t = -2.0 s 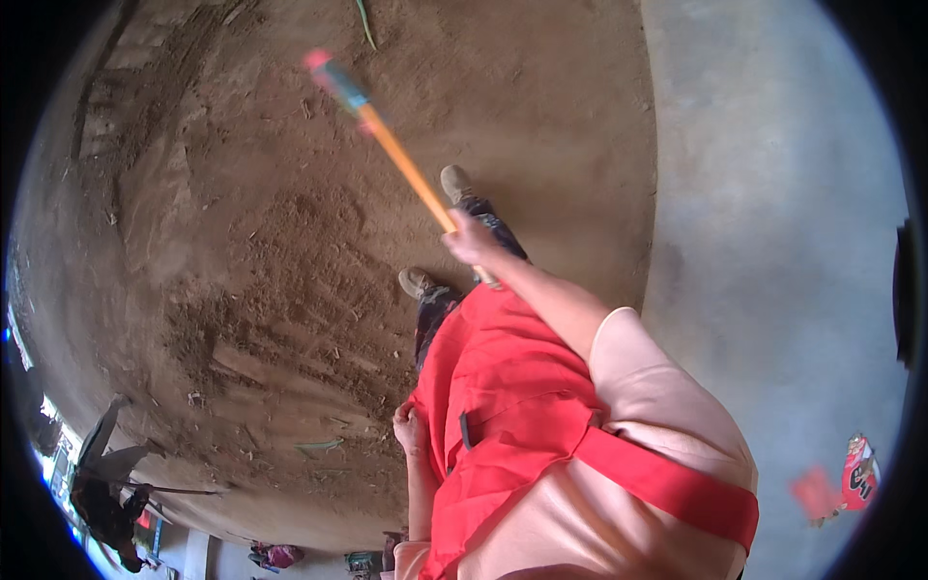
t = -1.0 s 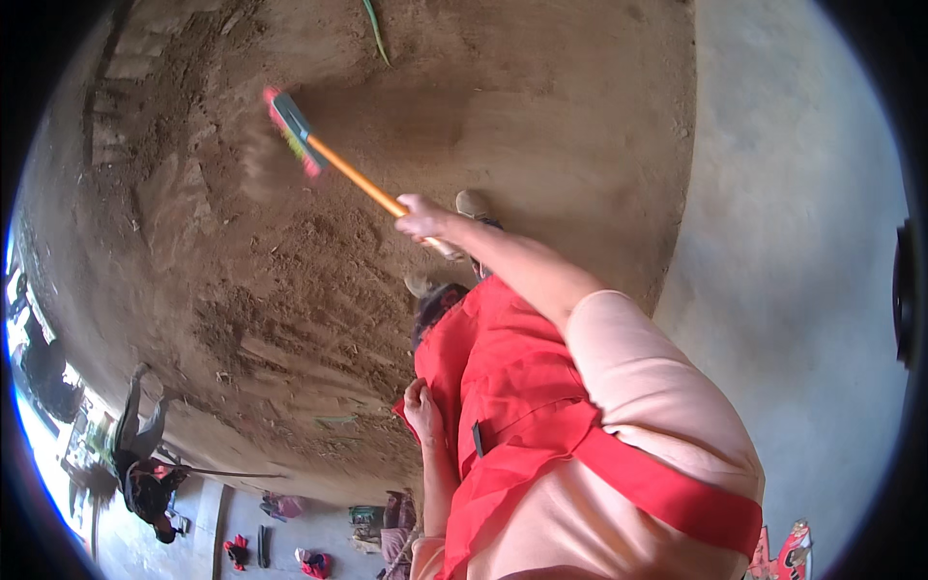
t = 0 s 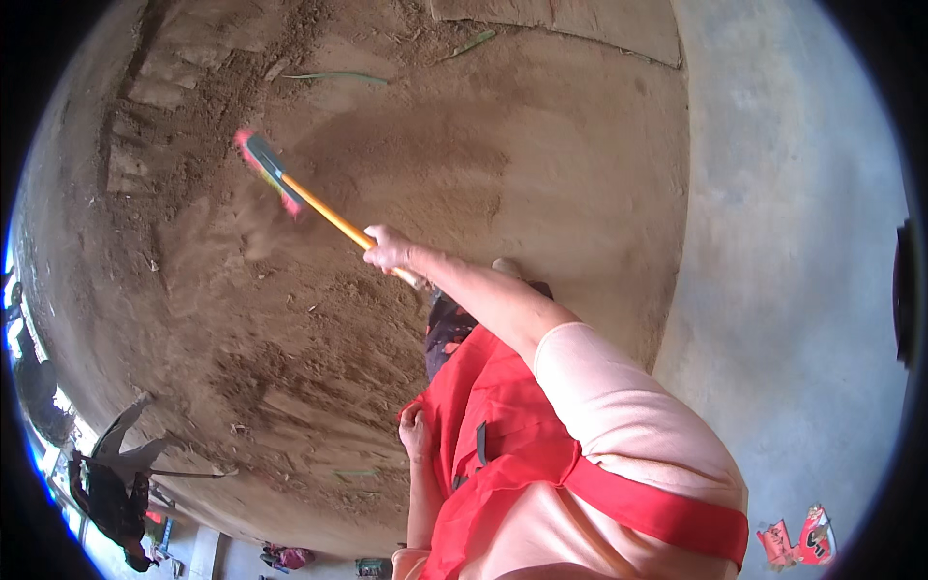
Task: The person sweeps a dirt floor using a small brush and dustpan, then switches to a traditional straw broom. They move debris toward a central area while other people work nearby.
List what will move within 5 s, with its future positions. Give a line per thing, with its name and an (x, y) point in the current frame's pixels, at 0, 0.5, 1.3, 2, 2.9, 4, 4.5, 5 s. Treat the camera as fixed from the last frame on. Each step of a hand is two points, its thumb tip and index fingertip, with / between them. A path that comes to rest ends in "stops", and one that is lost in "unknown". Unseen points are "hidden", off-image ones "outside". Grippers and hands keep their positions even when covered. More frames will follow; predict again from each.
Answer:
small broom with orange handle and blue head: (307, 199) (566, 90) (459, 36) (309, 67) (271, 148) (250, 192) (492, 310) (287, 298)
left hand: (419, 412)/(420, 406) (413, 370)/(415, 363) (433, 299)/(435, 295) (446, 311)/(445, 306) (482, 331)/(482, 324) (591, 222)/(586, 219) (646, 233)/(643, 229) (602, 218)/(598, 212)
right hand: (369, 255)/(366, 241) (562, 131)/(561, 133) (519, 125)/(521, 112) (402, 113)/(398, 103) (355, 172)/(346, 148) (303, 126)/(291, 129) (504, 269)/(491, 269) (325, 247)/(316, 251)

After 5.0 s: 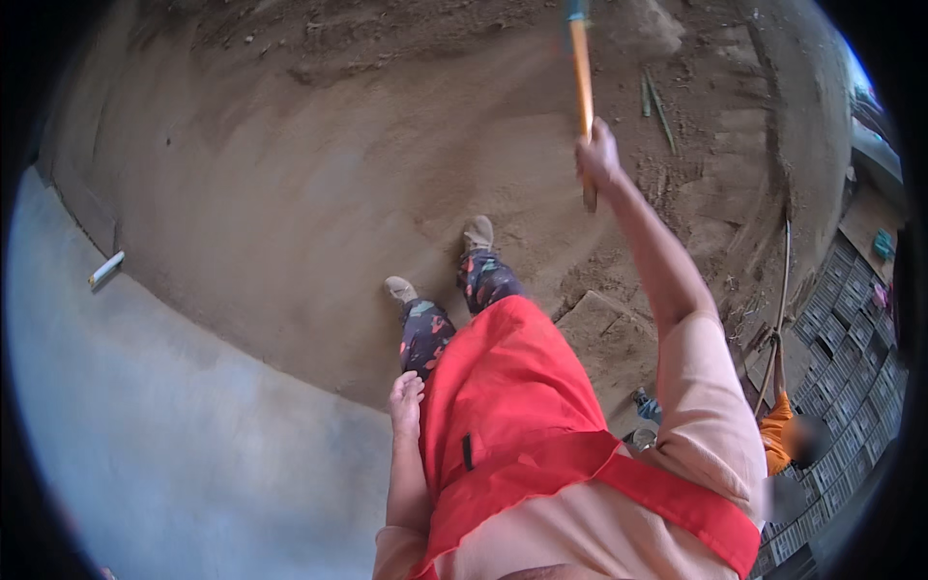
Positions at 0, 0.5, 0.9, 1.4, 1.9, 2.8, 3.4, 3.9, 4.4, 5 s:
small broom with orange handle and blue head: (581, 58) (529, 158) (586, 66) (294, 180) outside outside outside (364, 91) outside (577, 307)
left hand: (415, 381)/(415, 375) (404, 371)/(404, 364) (396, 359)/(396, 352) (331, 347)/(333, 341) (376, 319)/(380, 313) (388, 309)/(391, 303) (359, 311)/(362, 306) (352, 296)/(357, 293) (337, 281)/(340, 276) (277, 238)/(282, 231)
right hand: (579, 141)/(581, 125) (579, 229)/(579, 205) (597, 156)/(597, 141) (341, 215)/(339, 211) (507, 39)/(510, 37) (435, 0)/outside (440, 48)/(445, 44) (441, 140)/(439, 128) (528, 88)/(532, 72) (531, 331)/(530, 334)

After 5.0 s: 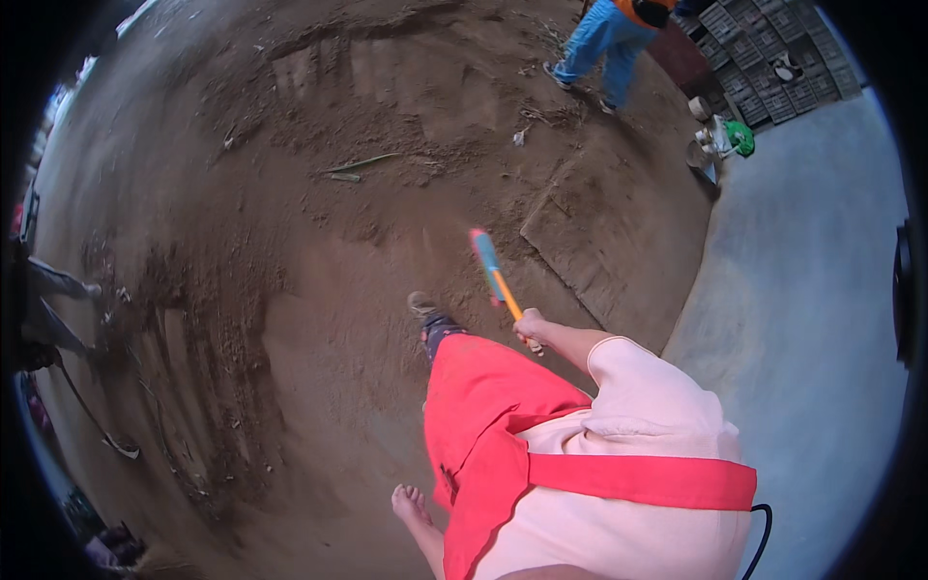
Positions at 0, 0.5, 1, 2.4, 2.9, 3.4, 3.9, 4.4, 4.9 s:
small broom with orange handle and blue head: (500, 284) (570, 280) (480, 218) (596, 212) (544, 157) (627, 223) (548, 140) (628, 168) (591, 155)
left hand: (400, 486)/(399, 482) (406, 410)/(405, 407) (415, 357)/(415, 356) (450, 255)/(446, 259) (476, 232)/(472, 238) (450, 222)/(451, 226) (476, 163)/(473, 168) (540, 160)/(537, 164) (561, 157)/(557, 163)
right hand: (514, 326)/(516, 327) (563, 299)/(566, 301) (474, 254)/(476, 254) (587, 246)/(588, 247) (554, 198)/(549, 199) (612, 240)/(613, 241) (558, 172)/(555, 173) (623, 191)/(625, 194) (587, 167)/(585, 174)

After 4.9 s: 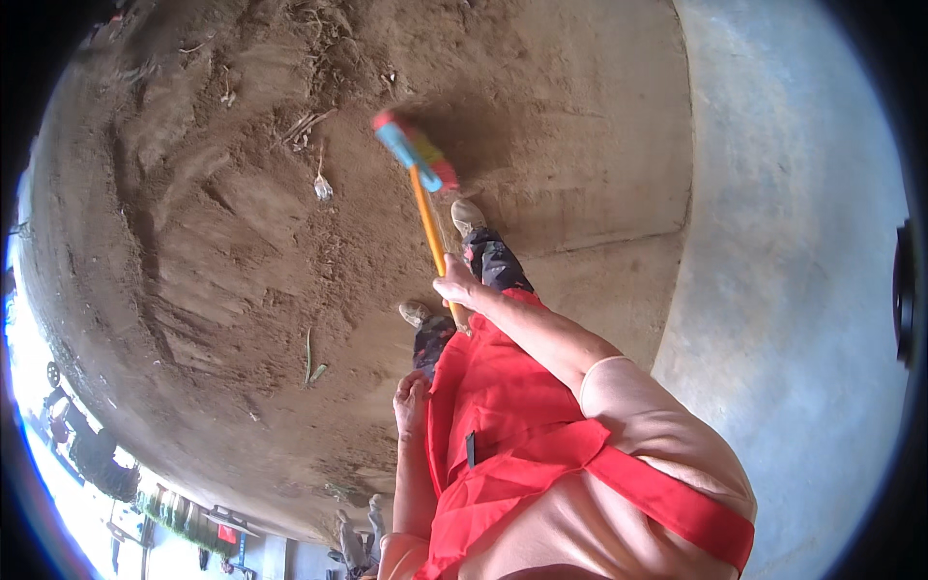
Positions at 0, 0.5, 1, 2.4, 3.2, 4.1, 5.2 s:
small broom with orange handle and blue head: (422, 203) (523, 117) (374, 166) (508, 220) (442, 225) (601, 97) (481, 21)
left hand: (419, 381)/(421, 374) (424, 364)/(426, 358) (420, 368)/(422, 361) (420, 402)/(423, 395) (429, 388)/(431, 382) (391, 338)/(390, 331) (366, 275)/(369, 269)
right hand: (442, 281)/(446, 260) (544, 209)/(552, 190) (414, 243)/(417, 223) (501, 275)/(504, 274) (451, 290)/(455, 280) (581, 138)/(585, 145) (477, 65)/(483, 64)

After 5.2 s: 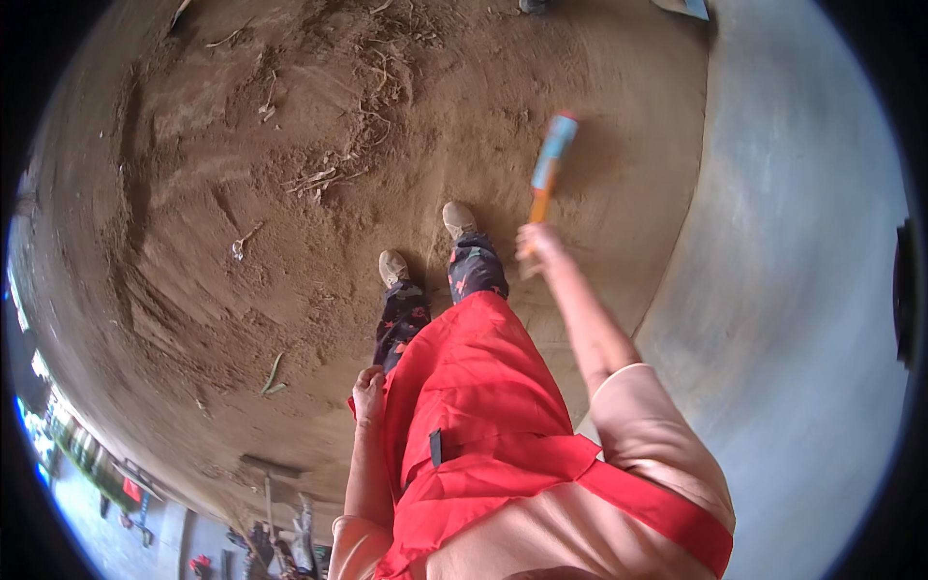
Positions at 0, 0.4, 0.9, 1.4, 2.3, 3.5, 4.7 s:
small broom with orange handle and blue head: (544, 188) (283, 161) (510, 183) (502, 237) (535, 225) (506, 252) (486, 249)
left hand: (378, 374)/(379, 367) (420, 370)/(420, 360) (446, 384)/(443, 376) (496, 407)/(497, 403) (494, 386)/(490, 382) (501, 382)/(500, 378) (493, 391)/(494, 389)
right hand: (522, 229)/(527, 234) (396, 232)/(385, 205) (555, 200)/(561, 200) (546, 245)/(555, 248) (558, 236)/(563, 235) (564, 245)/(571, 237) (545, 239)/(553, 239)

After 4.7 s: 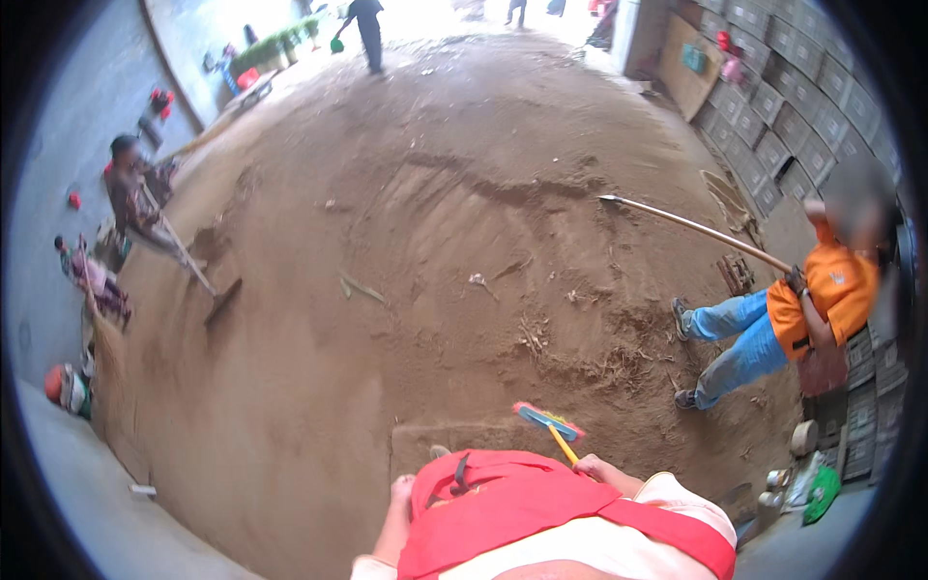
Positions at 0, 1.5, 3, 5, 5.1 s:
small broom with orange handle and blue head: (558, 438) (555, 342) (587, 242) (611, 138) (613, 138)
left hand: (415, 477)/(417, 478) (396, 385)/(397, 383) (455, 234)/(456, 235) (529, 136)/(530, 138) (531, 128)/(534, 131)
right hand: (573, 472)/(578, 475) (567, 389)/(570, 389) (593, 267)/(595, 266) (616, 147)/(617, 147) (618, 148)/(619, 147)

